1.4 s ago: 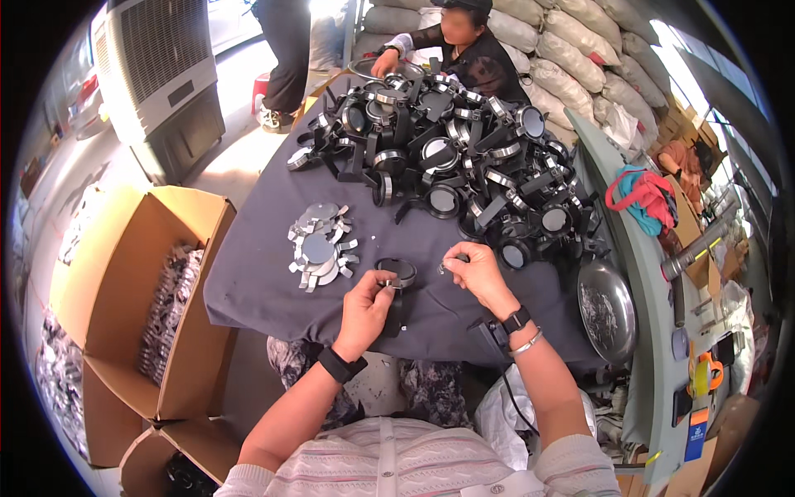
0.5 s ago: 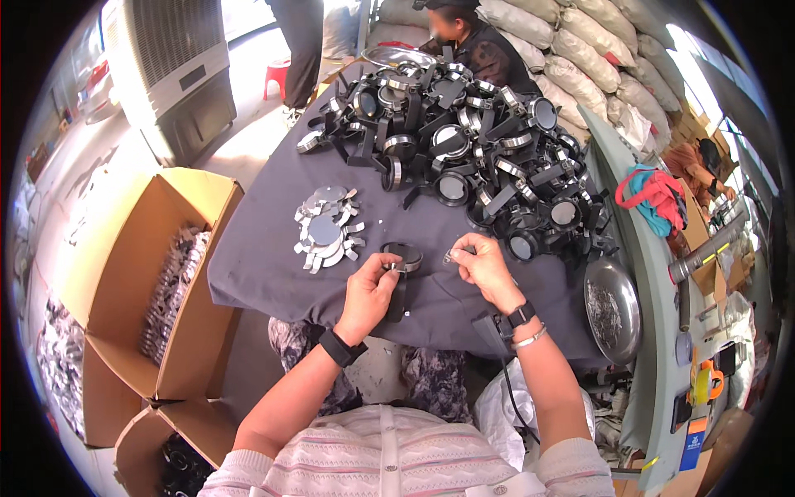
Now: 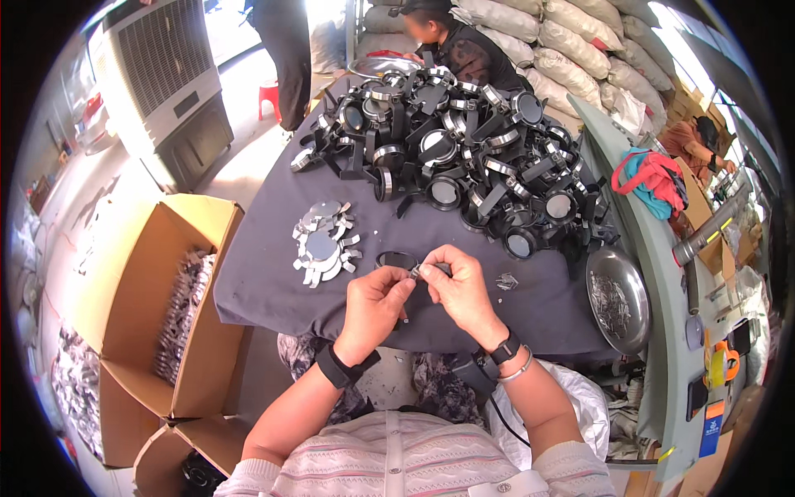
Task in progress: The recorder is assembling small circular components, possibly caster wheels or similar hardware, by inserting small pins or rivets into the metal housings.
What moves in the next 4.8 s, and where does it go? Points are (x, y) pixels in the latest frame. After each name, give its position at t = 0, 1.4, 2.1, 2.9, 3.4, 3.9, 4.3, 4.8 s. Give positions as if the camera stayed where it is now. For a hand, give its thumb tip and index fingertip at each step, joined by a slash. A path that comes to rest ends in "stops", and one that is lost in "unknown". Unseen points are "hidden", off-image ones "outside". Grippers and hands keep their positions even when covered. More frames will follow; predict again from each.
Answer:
small dark hand tool: (440, 268) (425, 286) hidden hidden hidden hidden hidden (427, 279)
left hand: (410, 281)/(411, 283) (395, 283)/(400, 298) (397, 294)/(394, 298) (386, 290)/(388, 282) (394, 285)/(398, 288) (390, 283)/(394, 289) (386, 283)/(387, 286) (381, 286)/(381, 291)
right hand: (423, 265)/(425, 269) (404, 283)/(405, 279) (411, 291)/(419, 289) (402, 301)/(411, 298) (401, 311)/(410, 306) (403, 300)/(410, 296) (402, 291)/(409, 295) (413, 276)/(419, 276)

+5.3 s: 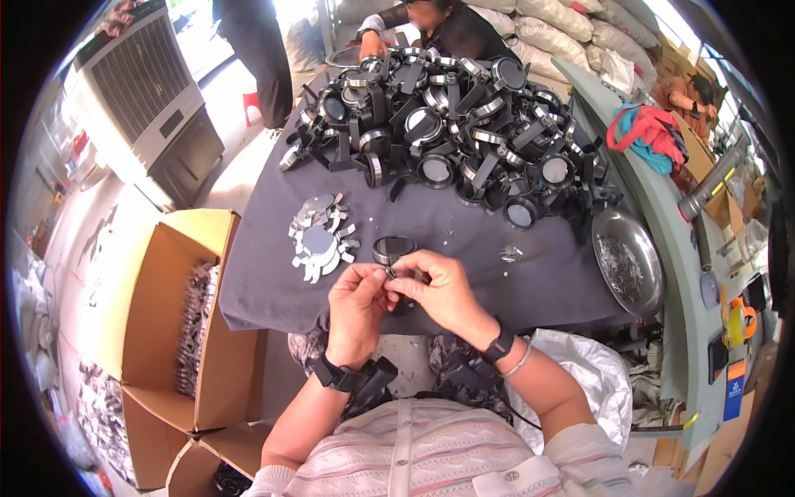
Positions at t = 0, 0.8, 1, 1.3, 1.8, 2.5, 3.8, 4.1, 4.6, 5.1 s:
small dark hand tool: (419, 276) hidden hidden hidden hidden hidden hidden hidden (436, 260) (424, 265)
left hand: (378, 270)/(380, 275) (391, 280)/(376, 239) (394, 280)/(395, 248) (396, 279)/(399, 252) (398, 272)/(399, 254) (388, 267)/(392, 255) (385, 267)/(389, 256) stops
right hand: (394, 282)/(399, 274) (419, 261)/(423, 258) (413, 262)/(417, 258) (409, 264)/(411, 259) (407, 263)/(411, 256) (399, 264)/(403, 259) (524, 257)/(529, 257) (524, 255)/(527, 253) (420, 259)/(422, 259) (406, 263)/(407, 265)

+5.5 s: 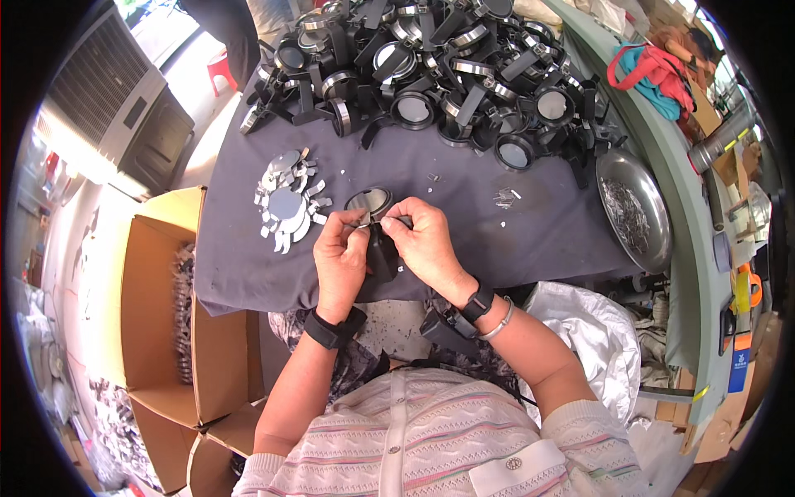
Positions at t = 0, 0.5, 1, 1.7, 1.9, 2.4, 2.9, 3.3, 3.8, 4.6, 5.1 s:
black handled ring with metal band and lid: (369, 211) (365, 217) (364, 206) (365, 217) (368, 216) (372, 223) (368, 227) (365, 226) (366, 225) (370, 212) (339, 162)
small dark hand tool: (402, 221) (395, 221) (396, 223) (397, 226) (392, 220) hidden hidden hidden hidden (396, 184) (408, 183)
left hand: (361, 229)/(364, 217) (354, 230)/(360, 218) (350, 224)/(350, 220) (351, 226)/(349, 226) (355, 225)/(353, 226) (369, 236)/(366, 235) (372, 241)/(354, 236) (367, 239)/(350, 235) (366, 243)/(351, 234) (358, 231)/(341, 223) (315, 177)/(311, 185)
right hand: (384, 221)/(389, 220) (376, 223)/(387, 218) (375, 219)/(380, 203) (387, 236)/(385, 227) (379, 231)/(380, 219) (383, 237)/(380, 221) (362, 230)/(360, 217) (364, 227)/(362, 216) (357, 229)/(354, 218) (378, 190)/(384, 189) (394, 184)/(403, 186)

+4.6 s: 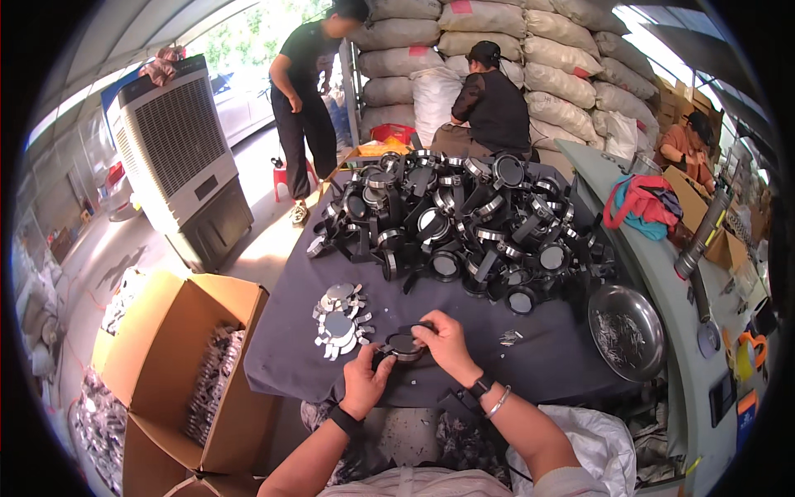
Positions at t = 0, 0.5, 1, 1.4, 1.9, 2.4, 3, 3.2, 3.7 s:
black handled ring with metal band and lid: (404, 345) (386, 306) (437, 134) hidden hidden hidden hidden hidden hidden
small dark hand tool: (426, 327) (435, 327) (417, 342) (425, 346) (427, 331) (435, 340) (439, 329) (440, 328) (420, 358)
left hand: (393, 358)/(380, 350) (367, 313)/(363, 318) (438, 139)/(429, 132) (457, 161)/(458, 149) (299, 311)/(297, 297) (379, 311)/(370, 293) (373, 344)/(373, 312) (366, 345)/(360, 305) outside
right hand: (412, 330)/(417, 330) (425, 327)/(432, 329) (412, 345)/(419, 344) (414, 348)/(421, 347) (417, 333)/(422, 331) (421, 342)/(428, 337) (428, 334)/(433, 330) (431, 331)/(432, 328) (418, 363)/(414, 359)

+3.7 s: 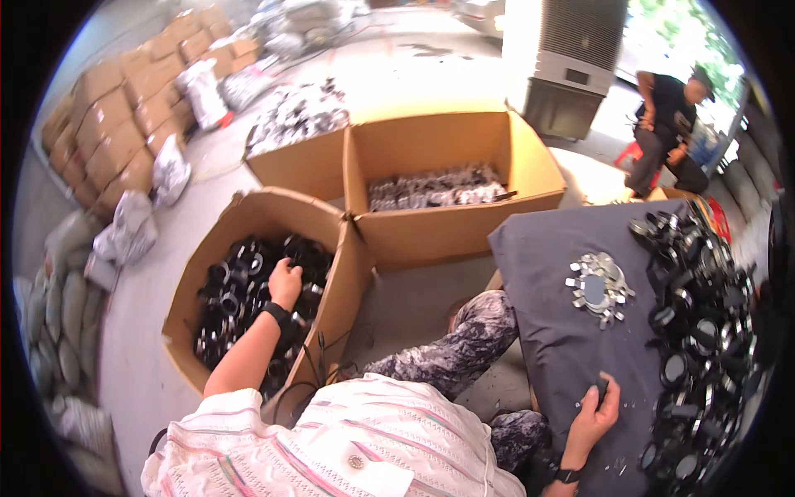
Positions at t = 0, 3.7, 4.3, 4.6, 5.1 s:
bunch of black handled rings: hidden (322, 284) (335, 278) (330, 289) (306, 283)
left hand: (299, 268)/(291, 259) (320, 282)/(311, 284) (333, 273)/(323, 273) (332, 284)/(324, 280) (310, 278)/(307, 272)

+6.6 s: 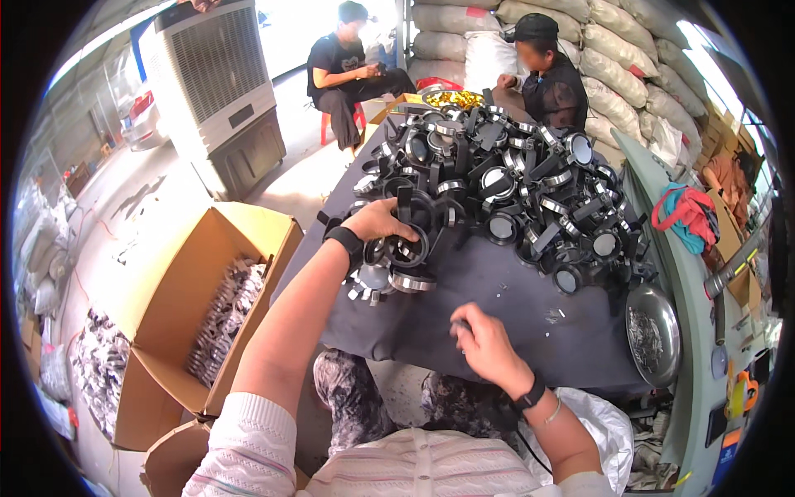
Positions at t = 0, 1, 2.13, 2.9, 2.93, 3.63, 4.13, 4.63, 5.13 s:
small dark hand tool: (461, 326) hidden (504, 324) (483, 354) (480, 353) (424, 290) (376, 236) (504, 299) hidden
black handled ring with metal band: hidden (366, 244) (448, 311) (470, 304) (460, 306) (414, 324) (423, 307) (465, 304) (462, 304)
round metal lid with tab: (375, 274) (375, 274) (375, 274) (375, 274) (375, 274) (370, 272) (366, 271) (471, 294) (468, 300)
left hand: (411, 238)/(409, 209) (350, 221)/(350, 192) (491, 337)/(491, 321) (459, 343)/(460, 342) (454, 342)/(453, 342) (434, 347)/(427, 347) (437, 338)/(429, 306) (468, 329)/(456, 289) (466, 333)/(458, 294)
right hand: (458, 328)/(458, 318) (424, 295)/(430, 280) (483, 323)/(493, 317) (476, 353)/(471, 353) (473, 354)/(468, 354) (353, 281)/(354, 281) (367, 252)/(370, 249) (490, 293)/(493, 290) (475, 313)/(476, 310)

